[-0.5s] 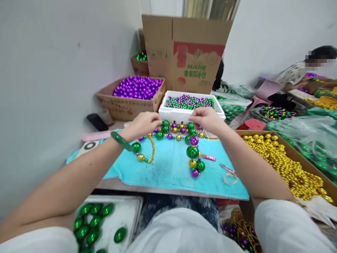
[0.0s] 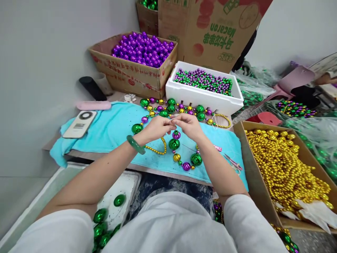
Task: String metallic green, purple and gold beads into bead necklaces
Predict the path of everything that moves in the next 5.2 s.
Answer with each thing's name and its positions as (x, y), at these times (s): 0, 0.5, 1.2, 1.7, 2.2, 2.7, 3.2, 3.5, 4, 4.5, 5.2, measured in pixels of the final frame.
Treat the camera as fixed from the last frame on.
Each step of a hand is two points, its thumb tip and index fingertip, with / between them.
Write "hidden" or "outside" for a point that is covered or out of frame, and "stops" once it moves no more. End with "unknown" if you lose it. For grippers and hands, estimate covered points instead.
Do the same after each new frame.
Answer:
green, purple and gold bead necklace: (176, 135) (174, 134) (172, 134) (172, 135) (172, 131) (172, 136) (172, 135) (167, 135) (167, 134) (168, 140) (178, 146)
left hand: (176, 128)/(172, 133) (174, 127)/(170, 131) (171, 127)/(169, 132) (170, 129)/(173, 125) (171, 124)/(170, 127) (169, 132)/(173, 129) (171, 127)/(173, 129) (169, 131)/(168, 135) (170, 130)/(168, 133) (170, 132)/(170, 136) (171, 134)/(171, 135)
right hand: (173, 121)/(173, 125) (172, 121)/(170, 123) (174, 129)/(171, 129) (174, 127)/(176, 129) (174, 128)/(172, 127) (172, 130)/(176, 131) (170, 126)/(173, 130) (174, 131)/(172, 130) (166, 142)/(165, 144) (170, 133)/(168, 135) (173, 138)/(172, 139)

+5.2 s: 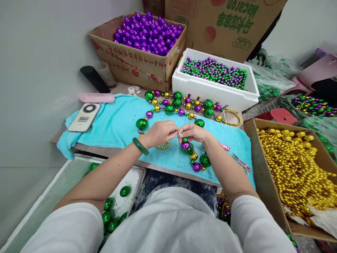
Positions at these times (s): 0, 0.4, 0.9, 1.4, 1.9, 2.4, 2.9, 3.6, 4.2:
green, purple and gold bead necklace: (185, 145) (184, 147) (177, 141) (181, 155) (183, 159) (187, 156) (195, 153) stops
left hand: (177, 131)/(177, 133) (178, 134)/(177, 136) (170, 129)/(168, 131) (179, 136)/(176, 140) (183, 142)/(178, 146) (187, 140)/(181, 144) (192, 141)/(187, 145) (193, 148)/(193, 149) (194, 147)/(191, 150)
right hand: (180, 137)/(178, 137) (179, 139)/(178, 141) (188, 144)/(191, 145) (186, 134)/(191, 137) (189, 137)/(195, 140) (194, 135)/(200, 138) (197, 134)/(203, 137) stops

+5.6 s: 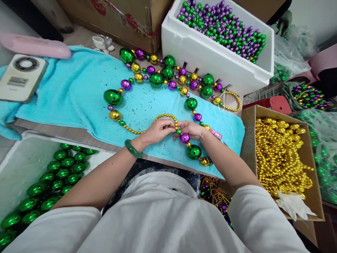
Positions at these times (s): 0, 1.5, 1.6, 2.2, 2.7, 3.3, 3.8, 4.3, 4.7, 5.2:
left hand: (176, 129)/(174, 133) (170, 126)/(170, 127) (171, 123)/(171, 125) (180, 120)/(181, 122) (183, 123)/(179, 126) (180, 121)/(179, 122) (177, 121)/(180, 121) (176, 121)/(181, 123) (172, 125)/(175, 127) (171, 115)/(168, 118)
right hand: (177, 136)/(173, 132) (182, 115)/(186, 120) (184, 117)/(186, 121) (185, 119)/(182, 121) (181, 119)/(179, 120) (181, 120)/(179, 122) (178, 123)/(176, 121) (176, 126)/(176, 124) (187, 117)/(191, 117) (183, 117)/(188, 118)

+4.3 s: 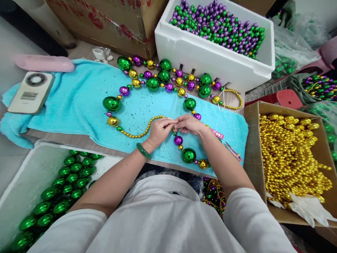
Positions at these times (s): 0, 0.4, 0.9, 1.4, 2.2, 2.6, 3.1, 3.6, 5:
green, purple and gold bead necklace: (179, 141) (178, 140) (179, 141) (179, 140) (179, 141) (179, 141) (179, 140) (179, 140) (175, 134)
left hand: (174, 123)/(179, 125) (169, 128)/(173, 129) (169, 118)/(166, 120) (174, 122)/(172, 123) (180, 121)/(179, 125) (178, 124)/(180, 124) (174, 123)/(181, 124) (173, 123)/(175, 124) (169, 114)/(167, 116)
right hand: (174, 128)/(174, 126) (184, 118)/(188, 119) (180, 118)/(186, 119) (184, 119)/(187, 121) (180, 119)/(180, 120) (181, 128)/(180, 129) (176, 127)/(176, 125) (190, 120)/(193, 121) (167, 126)/(166, 122)

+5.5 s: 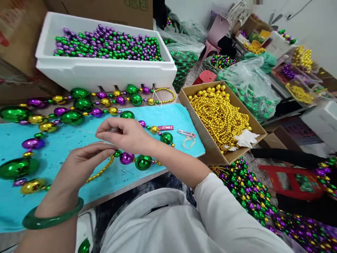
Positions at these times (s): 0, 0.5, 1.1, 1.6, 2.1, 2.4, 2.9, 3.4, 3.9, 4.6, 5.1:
green, purple and gold bead necklace: (127, 157) (128, 156) (121, 158) (121, 158) (121, 163) (121, 164) (121, 162) (123, 163) (115, 169) (124, 160) (129, 152)
small scissors with looped handle: (187, 136) (187, 136) (184, 134) (197, 133) (141, 150) (138, 150) (136, 150) (132, 151) (134, 141) hidden hidden
left hand: (114, 150)/(113, 149) (119, 150)/(116, 153) (113, 147)/(109, 150) (113, 143)/(111, 145) (114, 144)/(114, 147) (115, 146)/(116, 147) (116, 144)/(117, 146) (118, 144)/(119, 146) (125, 145)/(126, 148) (114, 150)/(122, 146) (115, 150)/(117, 147)
right hand: (95, 136)/(101, 137) (152, 113)/(148, 113) (183, 129)/(181, 130) (194, 125)/(195, 126) (127, 150)/(124, 154) (124, 156)/(126, 153) (124, 155)/(127, 152) (121, 155)/(123, 152) (128, 144)/(130, 146) (175, 131)/(175, 129) (164, 128)/(163, 126)

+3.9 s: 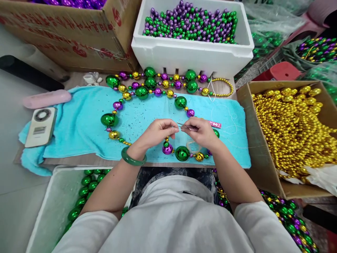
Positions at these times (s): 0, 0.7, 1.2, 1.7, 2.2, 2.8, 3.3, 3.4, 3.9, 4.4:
green, purple and gold bead necklace: (167, 148) (173, 142) (179, 137) (171, 135) (166, 143) (170, 145) (161, 142) (163, 140) (166, 138) (168, 134)
small scissors with looped handle: (190, 129) hidden hidden hidden (241, 148) stops
pink lighter: (215, 124) (215, 124) (211, 121) (221, 110) (184, 128) (186, 127) (172, 132) (172, 131) (175, 129) (175, 125)
left hand: (180, 130)/(179, 133) (169, 131)/(174, 129) (170, 131)/(171, 129) (164, 122)/(165, 121) (164, 130)/(163, 126) (171, 135)/(174, 132) (160, 136)/(159, 134) (161, 135)/(163, 128) (163, 135)/(164, 134) (165, 131)/(164, 129)
right hand: (181, 130)/(182, 133) (225, 132)/(224, 129) (211, 124)/(209, 121) (227, 105)/(216, 106) (185, 119)/(179, 133) (175, 133)/(177, 133) (160, 143)/(164, 141) (158, 141)/(165, 138) (165, 137)/(163, 135) (162, 133)/(167, 132)

